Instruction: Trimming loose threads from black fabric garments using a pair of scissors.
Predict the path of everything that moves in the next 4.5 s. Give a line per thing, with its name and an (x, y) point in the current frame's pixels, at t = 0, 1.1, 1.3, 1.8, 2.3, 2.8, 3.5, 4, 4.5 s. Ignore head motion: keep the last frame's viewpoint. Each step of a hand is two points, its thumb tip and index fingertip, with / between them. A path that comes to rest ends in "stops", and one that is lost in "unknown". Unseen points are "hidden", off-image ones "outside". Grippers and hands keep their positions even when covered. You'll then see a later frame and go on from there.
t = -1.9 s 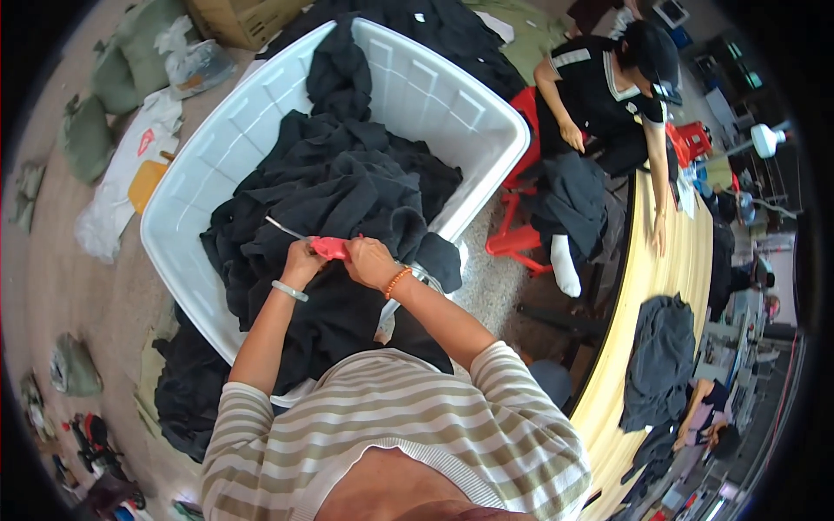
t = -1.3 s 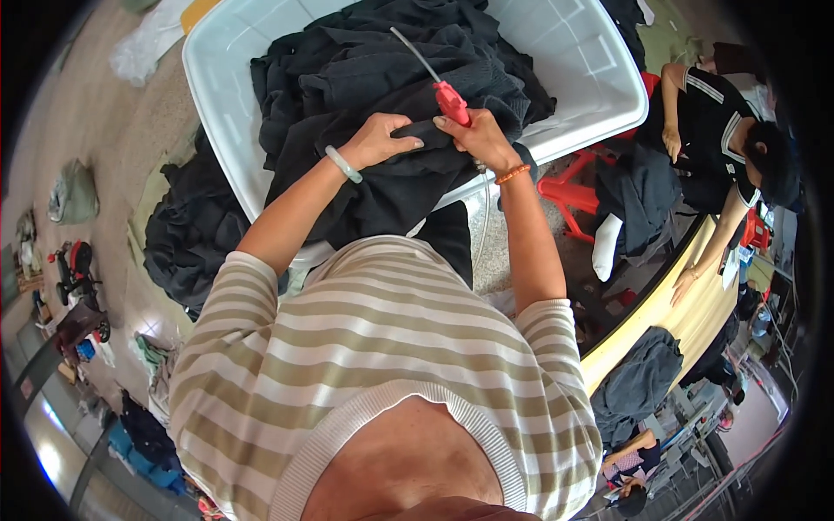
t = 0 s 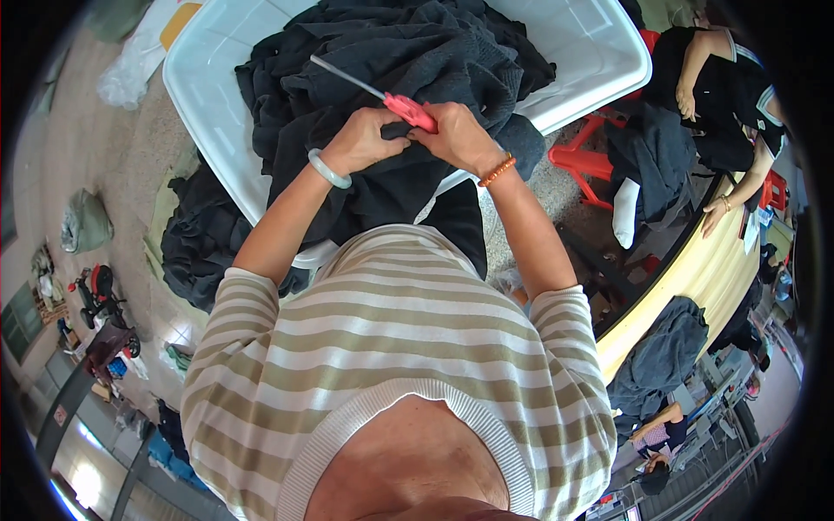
red air blow gun with metal nozzle: (409, 112) (390, 108) (384, 110) (384, 107) (393, 114) (389, 116) (439, 136) (430, 122) (430, 93)
black buttoned garment: (391, 163) (425, 111) (420, 106) (418, 109) (422, 114) (418, 122) (392, 159) (385, 156) (395, 136)
left hand: (404, 144)/(413, 124) (372, 102)/(374, 98) (358, 98)/(363, 88) (367, 111)/(373, 100) (381, 128)/(389, 120) (387, 127)/(389, 121) (424, 98)/(427, 83) (419, 93)/(419, 72) (402, 48)/(401, 40)
right hand: (415, 137)/(423, 126) (401, 132)/(410, 127) (399, 130)/(407, 123) (396, 136)/(408, 129) (402, 143)/(414, 138) (409, 143)/(411, 136) (433, 152)/(439, 144) (424, 138)/(426, 134) (421, 116)/(428, 109)

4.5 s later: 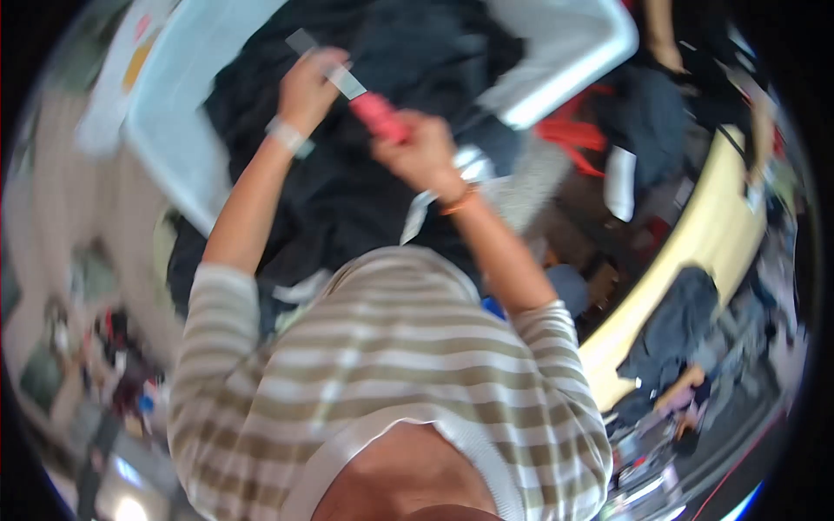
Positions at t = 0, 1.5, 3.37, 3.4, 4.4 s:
red air blow gun with metal nozzle: (378, 116) (367, 127) (383, 164) (384, 161) (428, 152)
black buttoned garment: (358, 163) (360, 180) (393, 125) (397, 122) (368, 152)
left hand: (342, 71)/(339, 62) (358, 133)/(362, 123) (385, 180)/(391, 162) (388, 180)/(392, 160) (424, 130)/(413, 116)
right hand: (374, 144)/(380, 133) (375, 147)/(380, 134) (387, 184)/(397, 171) (387, 184)/(397, 170) (418, 169)/(429, 166)

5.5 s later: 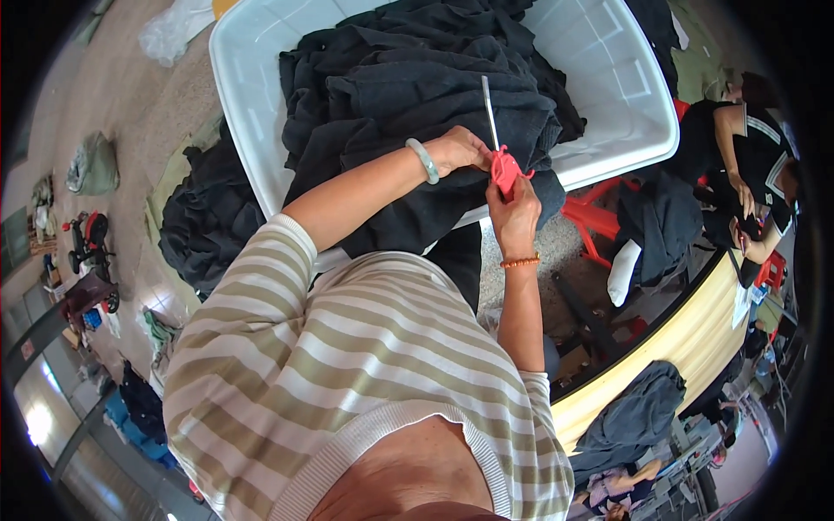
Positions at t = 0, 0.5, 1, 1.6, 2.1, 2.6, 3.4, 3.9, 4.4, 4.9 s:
red air blow gun with metal nozzle: (504, 172) (509, 170) (501, 172) (559, 181) (578, 129) (521, 122) (554, 147) (507, 142) (478, 139) (489, 144)
black buttoned garment: (424, 189) (429, 192) (430, 194) (446, 167) (322, 165) (136, 250) (211, 201) stops
black buttoned garment: hidden hidden hidden hidden hidden (386, 116) (441, 102) (408, 111) (406, 79) (417, 87)
left hand: (490, 168)/(495, 163) (485, 172)/(491, 167) (481, 170)/(484, 164) (461, 186)/(467, 128) (242, 169)/(228, 146) (78, 293)/(61, 307) (367, 105)/(380, 80) (341, 117)/(329, 124) (350, 53)/(364, 50) (422, 97)/(427, 96)
right hand: (497, 181)/(508, 177) (496, 184)/(505, 182) (493, 188)/(501, 182) (531, 194)/(534, 192) (553, 135)/(548, 128) (507, 145)/(519, 135) (547, 166)/(549, 162) (513, 162)/(518, 151) (481, 152)/(485, 130) (491, 155)/(495, 136)

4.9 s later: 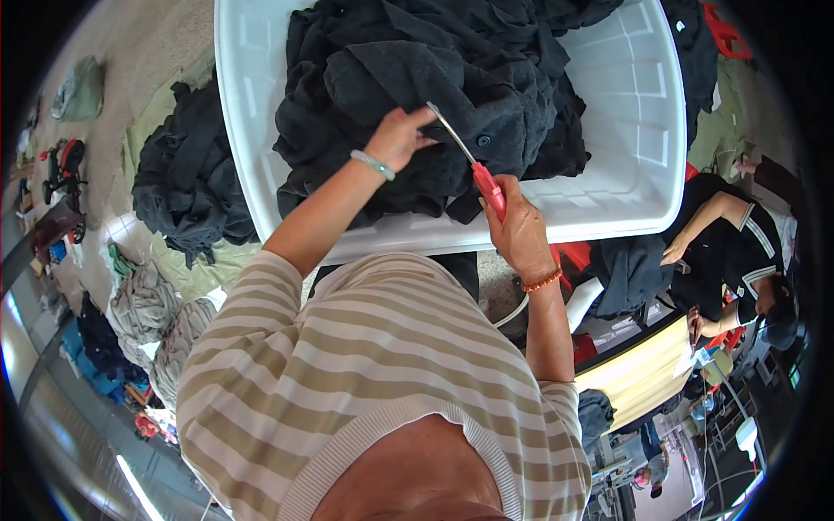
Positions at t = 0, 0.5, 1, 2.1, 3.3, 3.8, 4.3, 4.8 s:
red air blow gun with metal nozzle: (489, 188) (502, 210) (526, 223) (535, 240) (507, 211) (611, 389) (657, 347) (490, 202)
black buttoned garment: (430, 98) (441, 95) (443, 86) (445, 89) (479, 172) (513, 251) (522, 231) (534, 236)
left hand: (433, 110)/(438, 108) (426, 105)/(425, 108) (497, 130)/(497, 123) (495, 114)/(491, 117) (434, 209)/(441, 199) (397, 155)/(406, 132) (367, 133)/(379, 122) (436, 181)/(457, 173)
right hand: (487, 200)/(497, 182) (501, 227)/(512, 208) (523, 240)/(535, 224) (526, 255)/(544, 244) (484, 234)/(497, 233) (563, 397)/(580, 374) (614, 350)/(627, 319) (466, 238)/(491, 215)

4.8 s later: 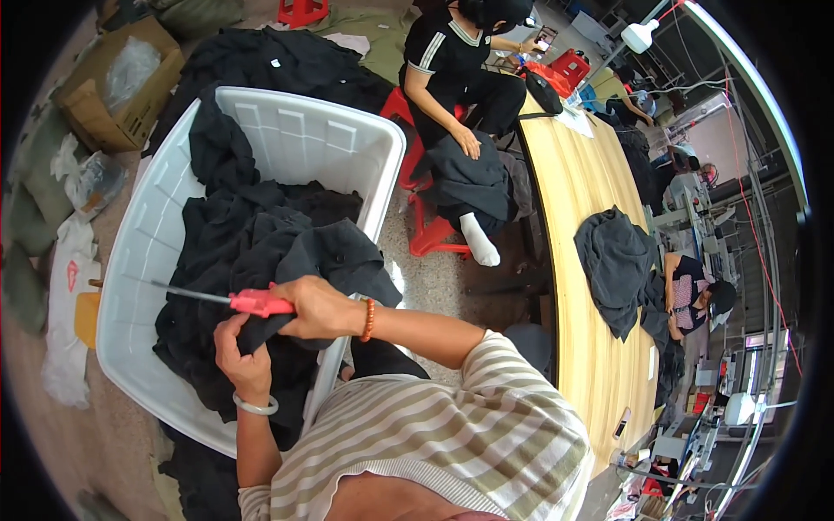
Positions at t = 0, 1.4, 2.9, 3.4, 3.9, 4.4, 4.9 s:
red air blow gun with metal nozzle: (261, 303) (328, 47) (320, 230) (309, 354) (383, 255) (359, 225) (302, 244)
black buttoned garment: (300, 280) (250, 235) (278, 317) (285, 336) (292, 300) (303, 279) (281, 293)
left hand: (249, 330)/(243, 315) (135, 277)/(152, 250) (265, 421)/(265, 417) (253, 419)/(260, 411) (266, 289)/(265, 291) (290, 271)/(291, 270) (259, 304)/(255, 300)
right hand: (281, 329)/(272, 306) (308, 104)/(313, 87) (330, 261)/(327, 246) (332, 373)/(310, 353) (390, 266)/(383, 257) (358, 241)/(358, 238) (306, 260)/(312, 258)

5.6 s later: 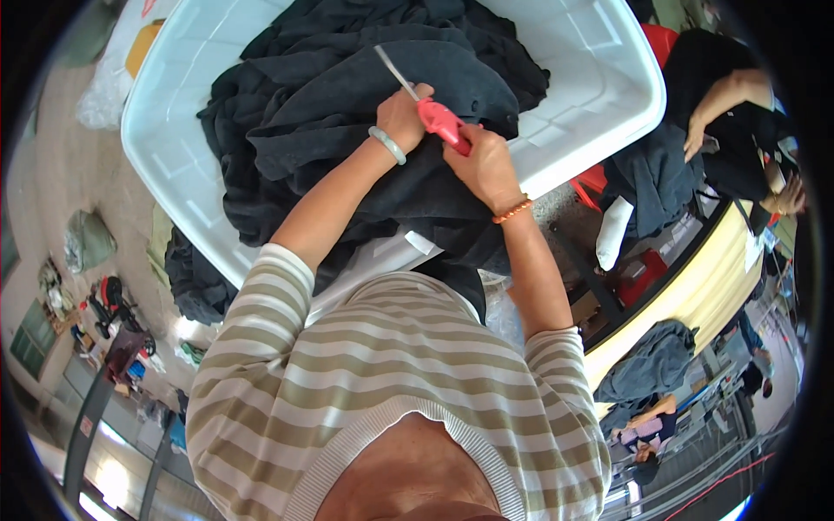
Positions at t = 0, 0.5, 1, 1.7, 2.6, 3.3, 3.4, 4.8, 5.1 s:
red air blow gun with metal nozzle: (442, 124) (377, 151) (384, 156) (381, 156) (416, 214) (407, 203) (403, 203) (395, 194) (395, 196)
black buttoned garment: (397, 124) (411, 138) (405, 149) (383, 173) (396, 160) (399, 162) (399, 155) (407, 144) (410, 144)
left hand: (428, 108)/(429, 99) (371, 160)/(389, 135) (377, 179)/(386, 162) (372, 168)/(380, 154) (413, 171)/(409, 151) (394, 199)/(395, 192) (393, 201)/(396, 193) (380, 216)/(391, 200) (385, 207)/(392, 197)
right hand: (448, 143)/(456, 135) (404, 171)/(409, 152) (397, 180)/(408, 168) (394, 186)/(399, 168) (410, 236)/(420, 231) (415, 231)/(423, 221) (416, 231)/(423, 220) (402, 225)/(415, 217) (406, 227)/(416, 219)

